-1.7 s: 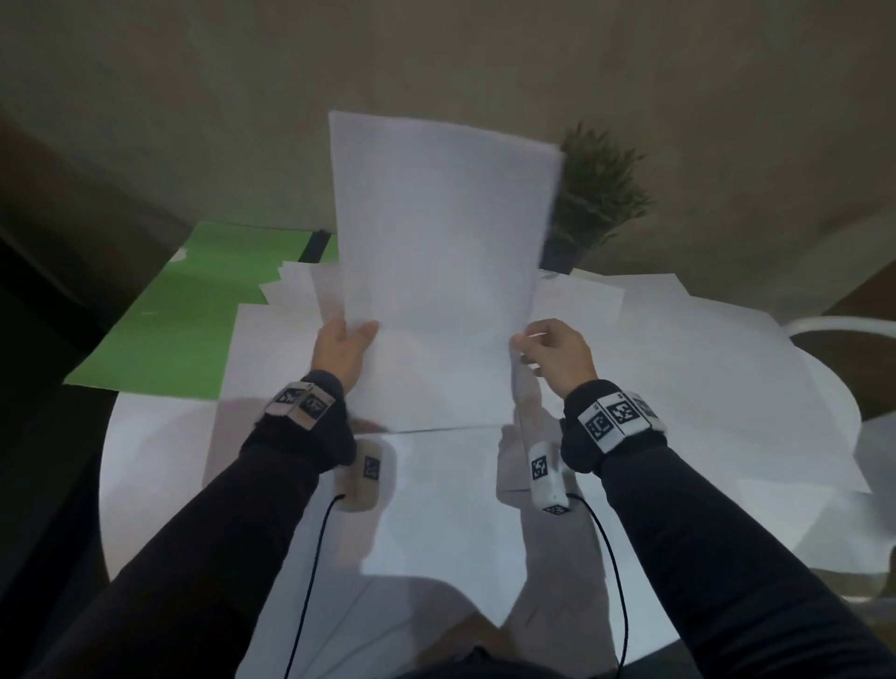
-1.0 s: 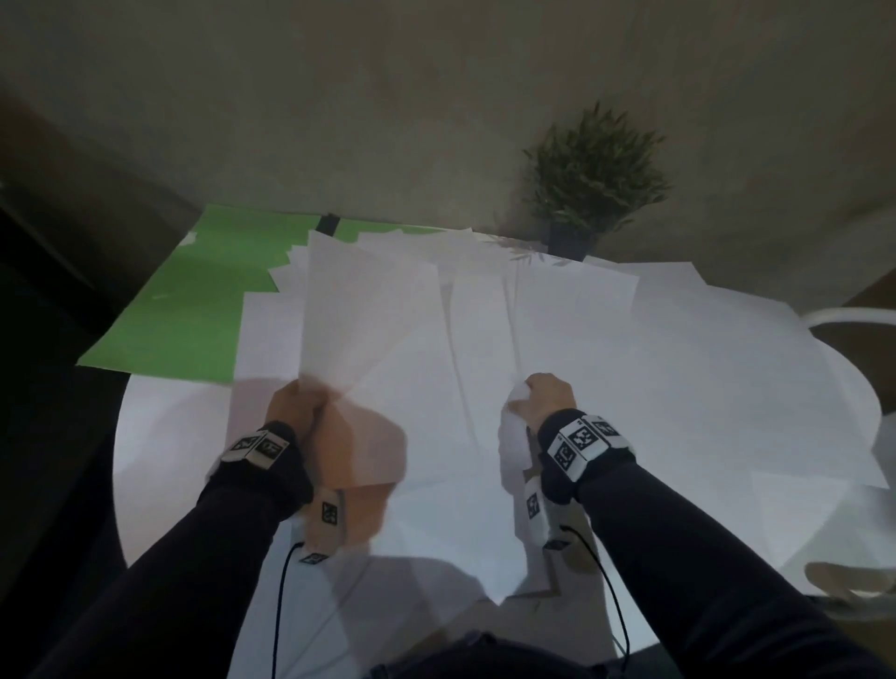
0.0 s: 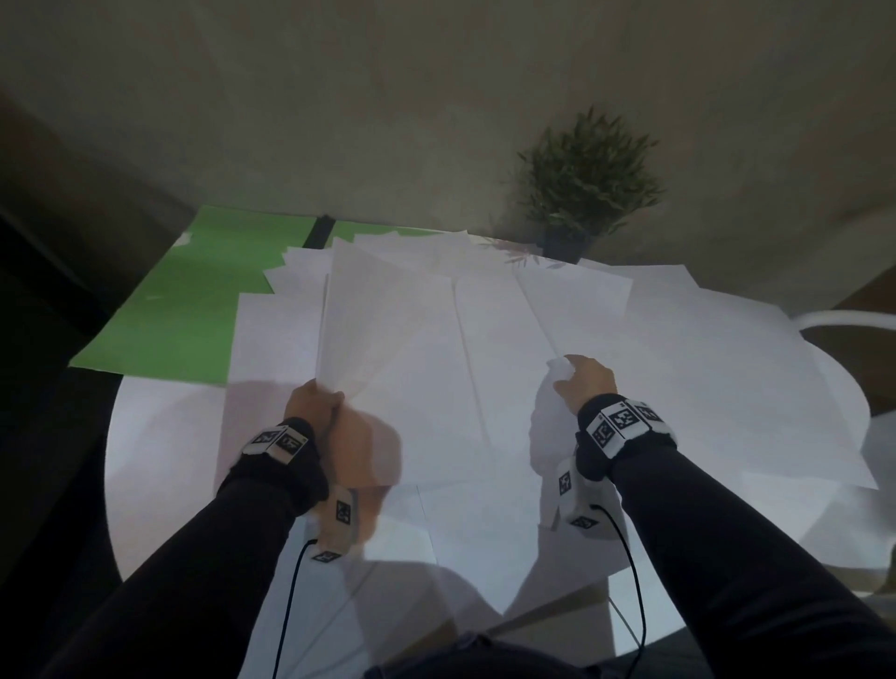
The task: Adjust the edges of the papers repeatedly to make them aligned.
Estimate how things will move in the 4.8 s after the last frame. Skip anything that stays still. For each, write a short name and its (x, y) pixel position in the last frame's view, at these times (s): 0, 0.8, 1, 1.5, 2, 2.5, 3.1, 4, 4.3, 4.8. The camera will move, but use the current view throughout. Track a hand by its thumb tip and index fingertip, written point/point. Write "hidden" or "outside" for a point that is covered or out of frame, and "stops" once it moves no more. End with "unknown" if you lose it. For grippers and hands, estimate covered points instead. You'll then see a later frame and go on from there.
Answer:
stack of white paper: (402, 368) (398, 370) (379, 383) (392, 392) (368, 387) (432, 441) (432, 418) (469, 166) (454, 207) (459, 172)
bunch of white sheets: (518, 385) (536, 221) (478, 235) (462, 412) (464, 363) (512, 176) hidden hidden hidden hidden
left hand: (337, 397)/(327, 395) (345, 397)/(336, 400) (368, 406)/(366, 407) (402, 378)/(379, 400) (386, 431)/(381, 424) (385, 433)/(381, 420) (403, 399)/(391, 392) (403, 223)/(355, 206) (391, 253)/(347, 234) (399, 236)/(372, 220)
right hand: (559, 378)/(559, 366) (639, 209)/(640, 170) (588, 252)/(598, 231) (523, 396)/(553, 371) (537, 298)/(531, 293) (599, 200)/(599, 191) (497, 410)/(513, 403) (542, 221)/(563, 210) (529, 253)/(532, 245) (535, 255)/(533, 255)

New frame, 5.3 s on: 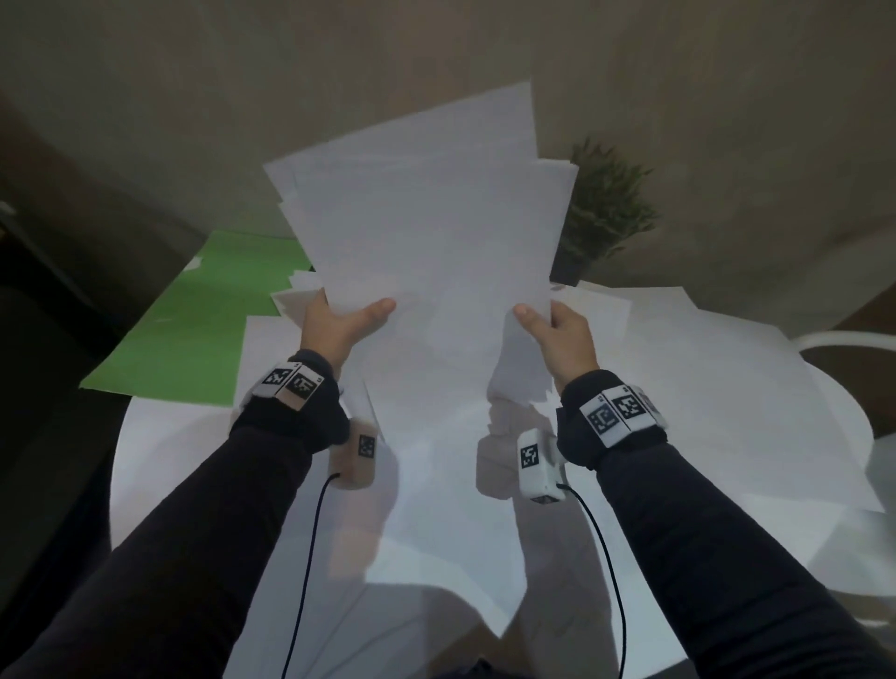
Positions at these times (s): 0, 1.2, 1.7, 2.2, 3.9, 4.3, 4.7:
stack of white paper: (434, 266) (456, 283) (468, 230) (458, 278) (385, 401) (387, 410) (379, 421)
white paper sheet: hidden hidden hidden hidden (475, 337) (476, 219) (436, 343)
left hand: (391, 301)/(367, 284) (403, 325)/(394, 307) (387, 278)/(386, 259) (404, 325)/(395, 311) (337, 424)/(327, 424) (345, 418)/(336, 423) (335, 395)/(329, 421)
right hand: (519, 305)/(518, 304) (545, 381)/(524, 373) (540, 269)/(563, 247) (512, 312)/(547, 292) (476, 389)/(487, 389) (535, 260)/(531, 255) (495, 371)/(505, 389)

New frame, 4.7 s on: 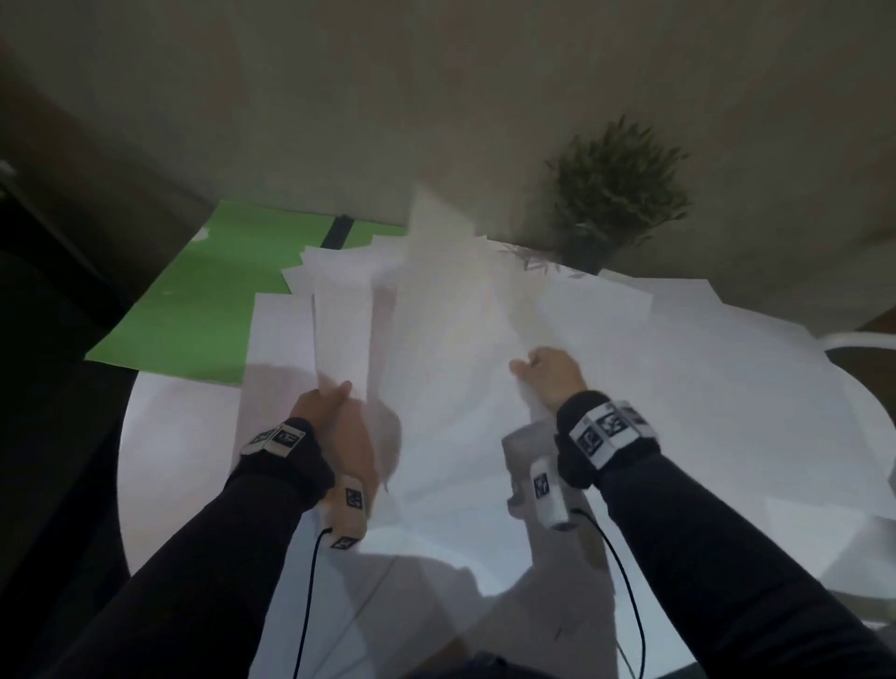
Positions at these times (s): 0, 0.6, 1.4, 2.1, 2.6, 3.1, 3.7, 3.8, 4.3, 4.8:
stack of white paper: (392, 406) (410, 403) (410, 401) (405, 408) (415, 405) (419, 404) (417, 401) (417, 405) (414, 407) (417, 400)
white paper sheet: (595, 329) (558, 357) (517, 347) (420, 381) hidden hidden hidden hidden hidden hidden
few white sheets: hidden hidden hidden hidden (557, 365) (546, 364) (550, 211) (575, 168) (443, 387) hidden
left hand: (348, 378)/(340, 404) (364, 405)/(350, 410) (365, 408)/(349, 405) (326, 346)/(348, 395) (365, 414)/(356, 415) (367, 415)/(359, 414) (369, 416)/(359, 414) (370, 414)/(361, 413) (359, 405)/(351, 411) (368, 414)/(354, 410)
right hand: (515, 360)/(524, 380) (570, 407)/(591, 404) (511, 394)/(527, 390) (488, 405)/(500, 384) (563, 399)/(598, 398) (541, 395)/(563, 393) (581, 261)/(600, 237) (586, 232)/(611, 202) (510, 388)/(513, 367) (486, 393)/(508, 371)

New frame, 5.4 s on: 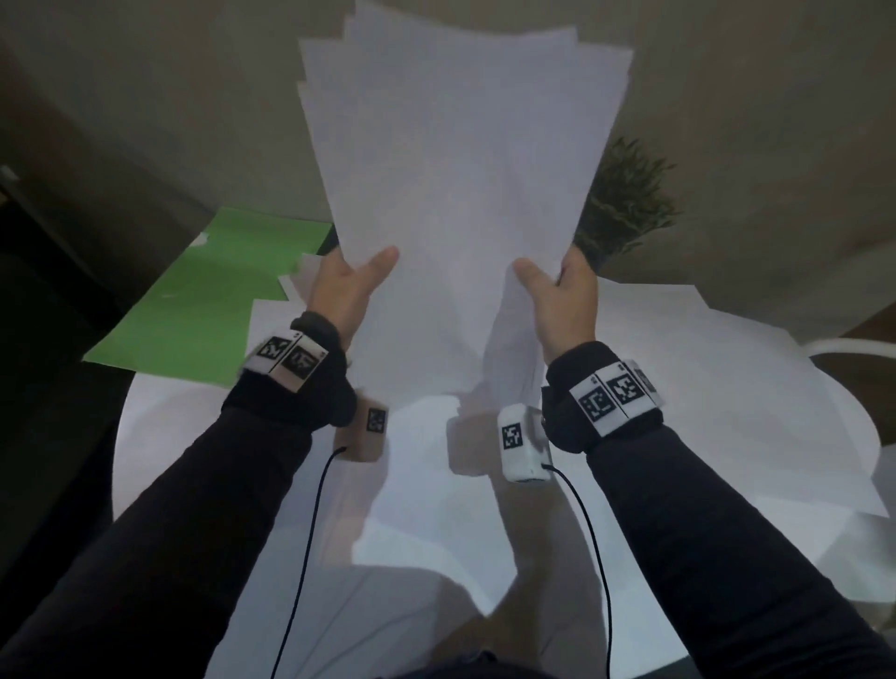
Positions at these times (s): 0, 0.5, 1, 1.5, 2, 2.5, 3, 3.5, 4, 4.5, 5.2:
stack of white paper: (455, 210) (453, 257) (454, 255) (463, 274) (442, 223) (462, 258) (396, 395) (393, 390) (406, 397) (416, 394) (419, 416)
few white sheets: hidden hidden hidden hidden hidden hidden (549, 369) (540, 383) (535, 374) (523, 333) (461, 402)
left hand: (396, 250)/(394, 236) (419, 271)/(380, 238) (388, 179)/(369, 170) (408, 233)/(383, 221) (379, 241)/(361, 237) (387, 313)/(382, 301) (326, 398)/(318, 403) (325, 398)/(315, 395) (344, 403)/(334, 397) (358, 407)/(348, 401) (354, 376)/(379, 412)
right hand: (518, 263)/(527, 243) (509, 261)/(541, 238) (571, 112)/(583, 144) (578, 155)/(575, 168) (509, 275)/(526, 255) (505, 367)/(515, 343) (485, 424)/(522, 403) (530, 415)/(547, 410) (562, 414)/(580, 412) (562, 312)/(563, 287) (520, 368)/(540, 357)

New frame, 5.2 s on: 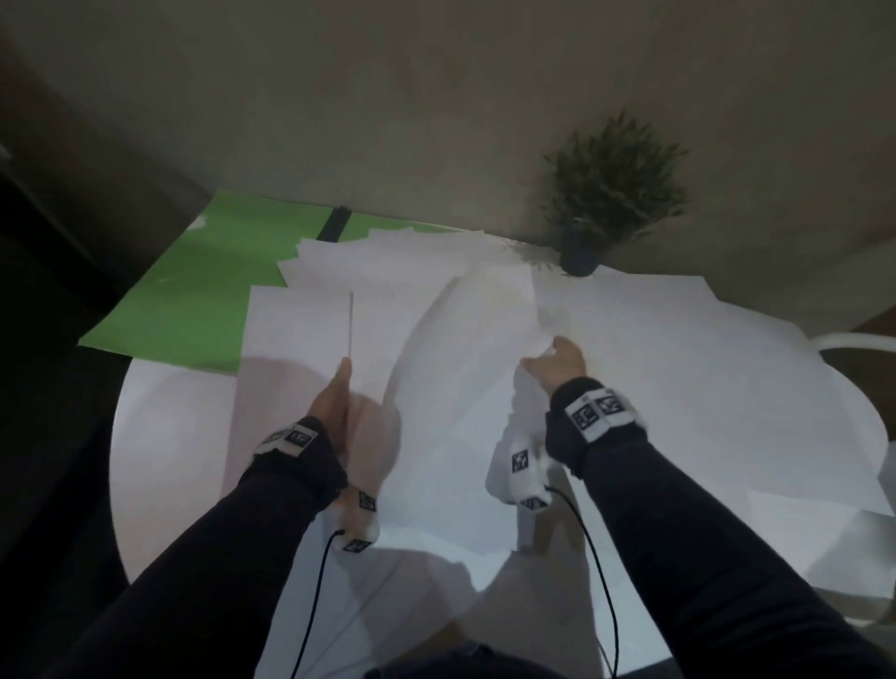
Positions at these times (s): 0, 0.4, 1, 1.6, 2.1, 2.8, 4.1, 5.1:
stack of white paper: (420, 406) (424, 406) (422, 399) (414, 396) (420, 381) (479, 216) (466, 244) (404, 380)
white paper sheet: hidden hidden (532, 365) (480, 305) (424, 359) hidden hidden hidden
left hand: (354, 365)/(379, 401) (379, 410)/(368, 405) (375, 407)/(372, 398) (371, 392)/(366, 390) (382, 393)/(380, 360) (410, 283)/(394, 243) (420, 303)/(402, 281) (350, 395)/(331, 390)
right hand: (523, 360)/(544, 348) (510, 377)/(535, 364) (519, 386)/(569, 372) (475, 321)/(461, 312) (444, 370)/(462, 351) (532, 266)/(556, 243) (615, 123)/(611, 149) (488, 411)/(538, 385)

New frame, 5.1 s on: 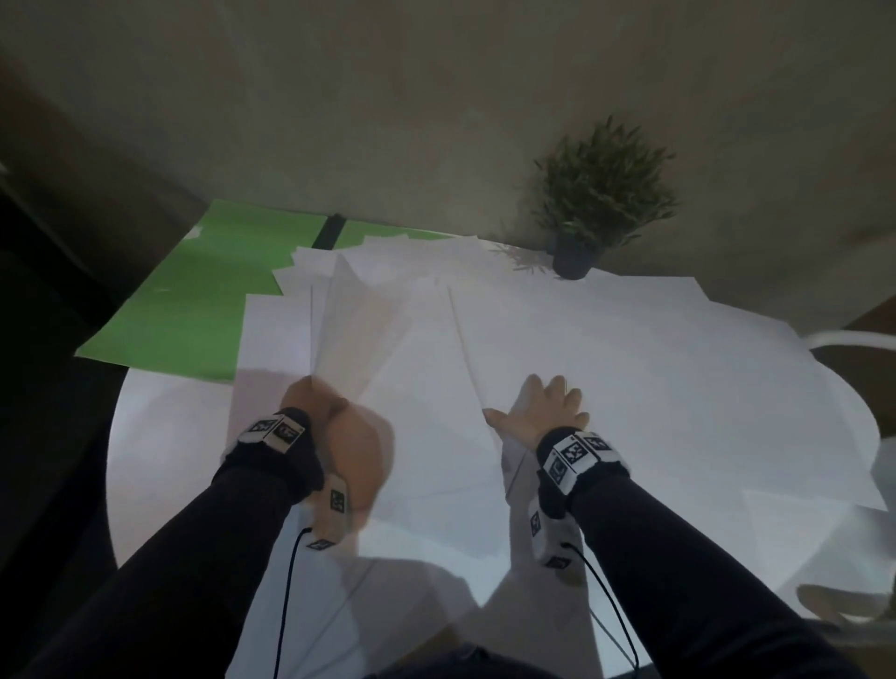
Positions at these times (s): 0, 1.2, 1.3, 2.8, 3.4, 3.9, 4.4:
stack of white paper: (399, 385) (410, 389) (411, 390) (403, 410) (396, 399) (379, 384) (408, 390)
bunch of white sheets: (539, 357) (509, 349) (509, 349) (470, 331) (463, 368) (499, 328) (610, 134)
left hand: (346, 401)/(327, 396) (368, 409)/(356, 402) (367, 410)/(355, 402) (334, 368)/(340, 403) (365, 392)/(354, 409) stops
right hand: (483, 414)/(533, 388) (512, 396)/(547, 373) (514, 398)/(555, 364) (520, 365)/(548, 349) (530, 336)/(541, 359) (574, 276)/(569, 284) (754, 82)/(724, 136)

